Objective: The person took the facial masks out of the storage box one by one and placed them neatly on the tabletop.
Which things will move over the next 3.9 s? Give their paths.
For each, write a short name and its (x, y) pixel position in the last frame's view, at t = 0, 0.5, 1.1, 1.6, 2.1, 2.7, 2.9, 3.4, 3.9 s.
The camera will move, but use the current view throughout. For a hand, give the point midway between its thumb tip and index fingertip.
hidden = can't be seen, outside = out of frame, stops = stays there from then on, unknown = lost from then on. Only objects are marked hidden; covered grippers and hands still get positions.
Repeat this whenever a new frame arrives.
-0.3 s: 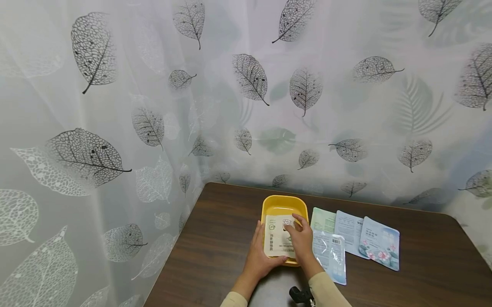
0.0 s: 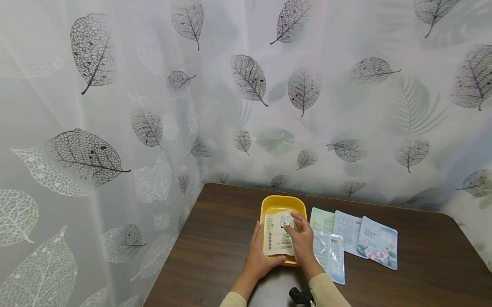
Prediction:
cream facial mask packet: (280, 234) (280, 233) (279, 230) (288, 222) (310, 217) (338, 237) (341, 248) (346, 254) (349, 257)
right hand: (291, 220) (287, 222) (288, 222) (301, 213) (326, 207) (351, 228) (353, 237) (357, 247) (358, 251)

